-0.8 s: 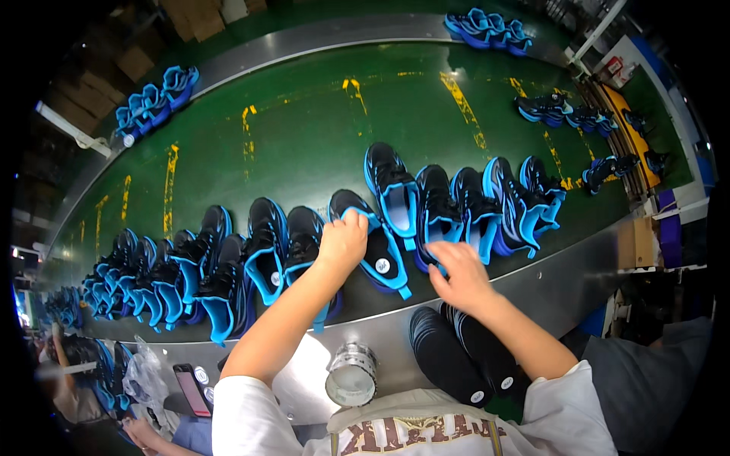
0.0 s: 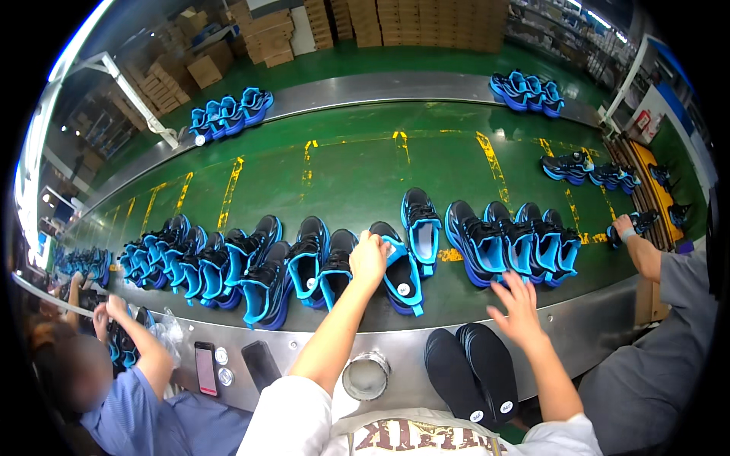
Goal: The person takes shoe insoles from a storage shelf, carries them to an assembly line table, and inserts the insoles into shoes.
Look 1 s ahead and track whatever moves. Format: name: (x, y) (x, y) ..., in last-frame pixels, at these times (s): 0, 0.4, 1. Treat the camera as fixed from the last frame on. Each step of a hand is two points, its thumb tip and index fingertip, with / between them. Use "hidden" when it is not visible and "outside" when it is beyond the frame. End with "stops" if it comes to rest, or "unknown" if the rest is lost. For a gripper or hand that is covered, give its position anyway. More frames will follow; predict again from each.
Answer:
black insole with blue underside: (490, 369) (498, 365) (554, 310)
left hand: (387, 243)/(380, 243) (399, 239)/(396, 244) (442, 215)/(430, 207)
right hand: (494, 312)/(498, 287) (492, 399)/(514, 370) (558, 325)/(556, 323)

